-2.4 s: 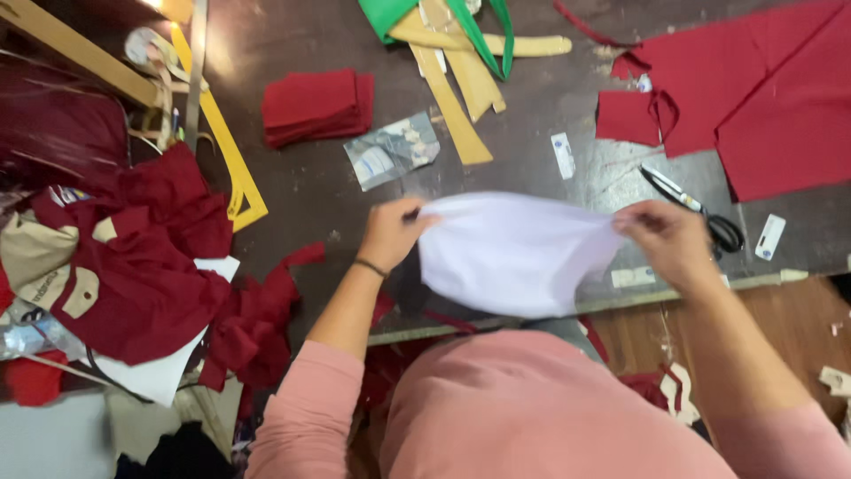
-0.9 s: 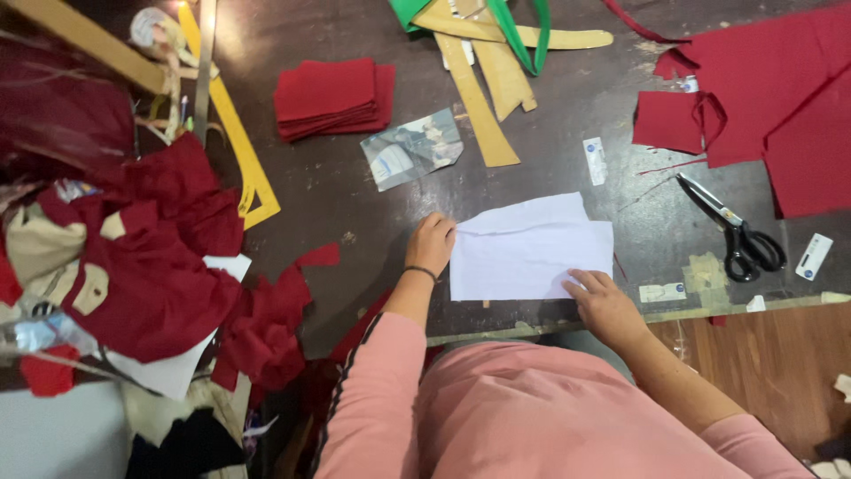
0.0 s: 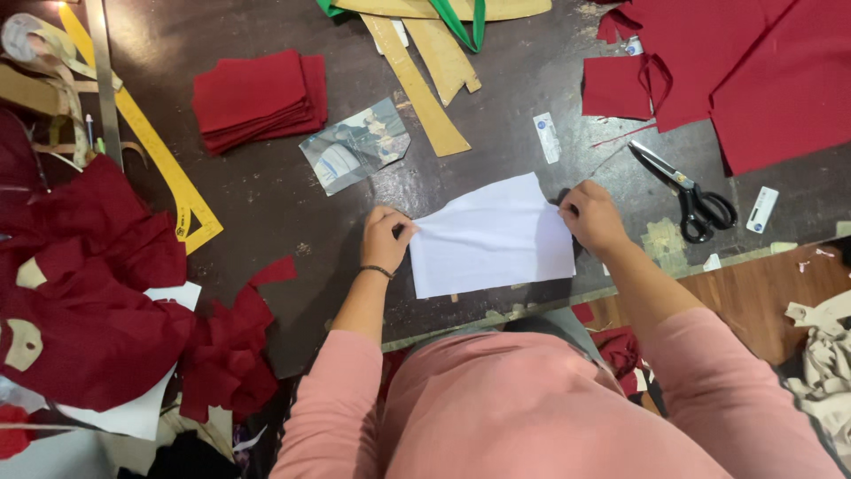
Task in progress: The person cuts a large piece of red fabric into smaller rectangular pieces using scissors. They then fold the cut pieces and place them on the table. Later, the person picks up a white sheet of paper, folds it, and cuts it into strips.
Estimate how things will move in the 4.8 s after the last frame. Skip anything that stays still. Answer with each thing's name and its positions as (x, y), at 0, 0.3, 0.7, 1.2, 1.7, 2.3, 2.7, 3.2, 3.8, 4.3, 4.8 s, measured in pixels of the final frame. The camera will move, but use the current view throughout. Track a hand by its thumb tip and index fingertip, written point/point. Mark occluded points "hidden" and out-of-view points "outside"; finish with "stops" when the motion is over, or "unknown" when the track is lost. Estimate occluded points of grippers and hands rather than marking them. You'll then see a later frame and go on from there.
white fabric sheet: (492, 242) (491, 240) (489, 236) (488, 236) (488, 232) (487, 216) (509, 205) (537, 194) (541, 202) (539, 204) (533, 205)
black-handled scissors: (685, 192) (685, 192) (685, 192) (685, 192) (685, 192) (685, 192) (688, 191) (659, 264) (591, 330) (583, 326) (579, 297)
left hand: (414, 229)/(410, 228) (412, 233)/(406, 224) (407, 234)/(387, 209) (424, 286)/(411, 276) (429, 277)/(420, 272) (491, 323)/(481, 326) (509, 269)/(526, 253) (548, 276)/(550, 244) (544, 290)/(547, 252) (539, 292)/(543, 254) (535, 293)/(538, 255)
right hand: (564, 213)/(564, 208) (566, 215)/(568, 203) (561, 252)/(557, 246) (563, 273)/(562, 266) (507, 271)/(504, 262) (526, 192)/(514, 182) (692, 227)/(702, 199) (671, 301)/(663, 287) (586, 360)/(589, 363) (574, 351)/(586, 363) (567, 323)/(582, 338)

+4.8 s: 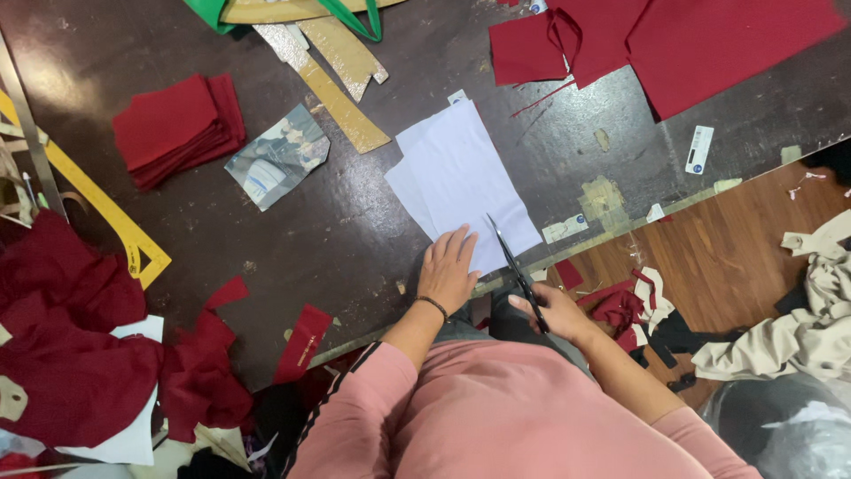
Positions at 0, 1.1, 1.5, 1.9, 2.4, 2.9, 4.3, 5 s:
white fabric sheet: (460, 188) (457, 191) (453, 191) (453, 193) (454, 194) (441, 199) stops
black-handled scissors: (516, 273) (487, 226) (475, 209) (468, 194) (456, 163) (518, 295) (492, 311) (475, 284)
left hand: (477, 275)/(473, 236) (472, 279)/(472, 244) (471, 280)/(472, 245) (472, 279)/(472, 243) (473, 278)/(471, 243) (459, 288)/(466, 266) (457, 301)/(463, 277) (456, 302)/(461, 278)
right hand: (508, 300)/(528, 312) (481, 250)/(502, 269) (469, 232)/(494, 249) (461, 217)/(485, 233) (454, 183)/(476, 201) (522, 333)/(535, 341) (482, 333)/(508, 343) (464, 309)/(490, 323)

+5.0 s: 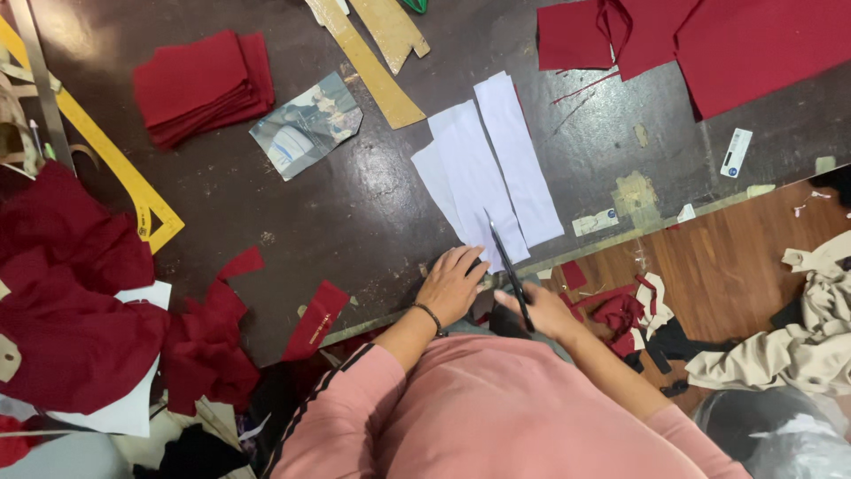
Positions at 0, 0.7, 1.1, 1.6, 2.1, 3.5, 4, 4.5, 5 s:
white fabric sheet: (468, 185) (439, 188) (437, 181) (426, 179) (420, 177) (494, 173) stops
white fabric strip: (519, 160) (519, 160) (519, 160) (519, 160) (519, 160) (510, 167) (525, 159) (563, 139) (550, 162)
black-handled scissors: (509, 270) (501, 245) (494, 227) (486, 197) (474, 164) (624, 137) (639, 148) (675, 159) (637, 162)
left hand: (479, 289)/(486, 265) (492, 291)/(493, 274) (495, 291)/(502, 268) (497, 291)/(507, 263) (497, 295)/(504, 267) (508, 246)/(501, 246) (543, 201)/(532, 204) (595, 170)/(574, 95) (570, 192)/(548, 122)
right hand: (492, 296)/(514, 312) (485, 268)/(504, 286) (474, 247)/(496, 269) (468, 215)/(492, 235) (462, 184)/(485, 199) (642, 180)/(657, 158) (666, 185)/(658, 174) (801, 177)/(754, 194) (722, 193)/(682, 191)

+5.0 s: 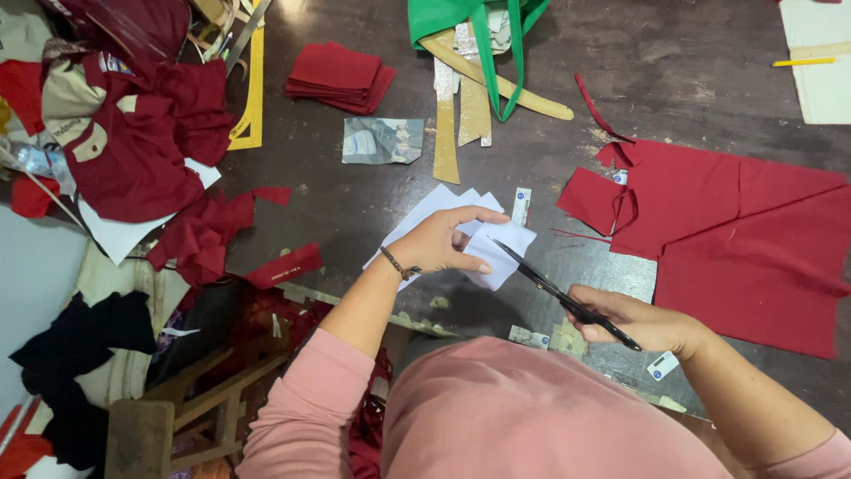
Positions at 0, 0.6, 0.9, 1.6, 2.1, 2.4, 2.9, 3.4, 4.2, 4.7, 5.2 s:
white fabric strip: (497, 253) (494, 261) (488, 256) (398, 203) (318, 65) (331, 78) (326, 110) (324, 127) (277, 162) (239, 222) (241, 256)
black-handled scissors: (558, 295) (544, 298) (562, 274) (598, 301) stops
stack of red fabric rectangles: (339, 77) (339, 77) (339, 77) (339, 77) (339, 77) (339, 77) (337, 113) (333, 125) (282, 152) (195, 253) (186, 273)
left hand: (486, 269)/(501, 220) (490, 274)/(503, 237) (477, 270)/(478, 205) (387, 159)/(389, 136) (339, 6)/outside (345, 61)/(337, 52) (316, 95)/(314, 95) (311, 126)/(308, 133) (284, 157)/(296, 147) (276, 243)/(284, 247) (248, 248)/(263, 256)
right hand: (575, 332)/(563, 324) (563, 343)/(572, 340) (554, 317)/(571, 314) (414, 242)/(419, 229) (305, 97)/(307, 98) (326, 109)/(330, 115) (351, 160)/(359, 166) (347, 154)/(371, 156) (311, 159)/(309, 156) (261, 260)/(228, 263) (266, 247)/(260, 243)

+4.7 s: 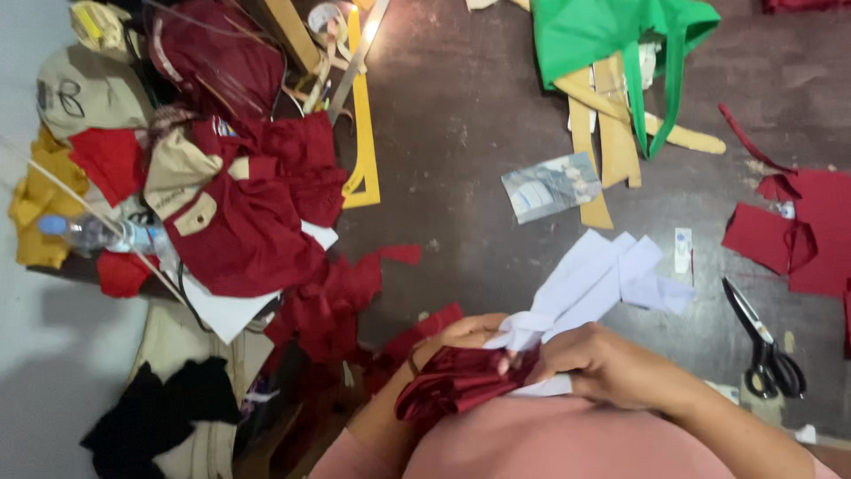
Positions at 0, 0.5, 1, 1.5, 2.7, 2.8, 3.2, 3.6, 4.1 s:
white fabric strip: (529, 335) (542, 373) (540, 343) (556, 335) (558, 334) (563, 343) (560, 361) (570, 360) (577, 327)
stack of red fabric rectangles: (472, 375) (493, 414) (523, 374) (541, 361) (538, 349) (543, 346) (561, 345) (581, 347) (584, 356)
left hand: (511, 337)/(518, 341) (524, 360)/(530, 364) (548, 375)/(524, 351) (552, 327)/(528, 352) (542, 330)/(553, 322) (544, 334)/(559, 333) (558, 352)/(571, 347) (570, 349)/(581, 350) (572, 313)/(558, 290)
right hand: (556, 378)/(527, 388) (548, 358)/(535, 351) (528, 325)/(553, 335) (570, 345)/(558, 330) (554, 340)/(571, 322) (560, 351)/(551, 311) (584, 347)/(573, 334) (601, 354)/(590, 347) (608, 361)/(596, 356)

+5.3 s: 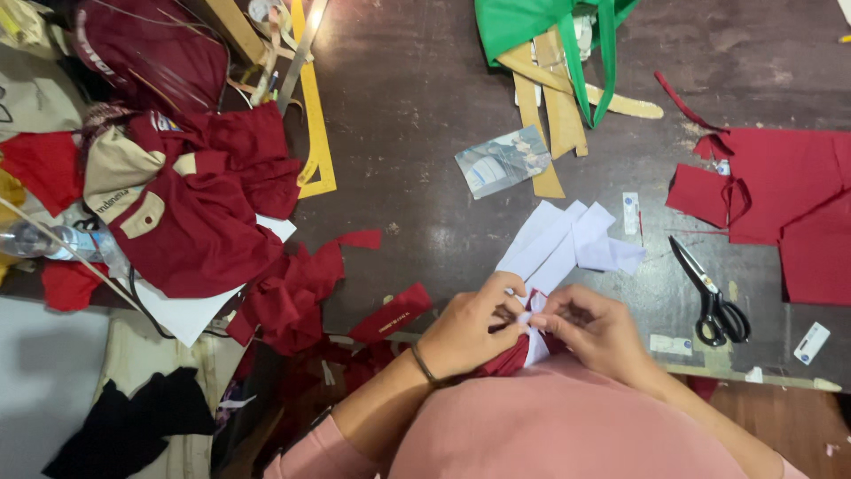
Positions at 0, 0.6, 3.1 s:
white fabric strip: (533, 326) (526, 341) (349, 270)
stack of red fabric rectangles: (521, 343) (524, 335) (346, 269)
left hand: (522, 330)/(525, 294) (514, 331)/(512, 328) (371, 318)/(362, 274)
right hand: (535, 321)/(543, 315) (532, 332)/(521, 334) (370, 122)/(363, 105)

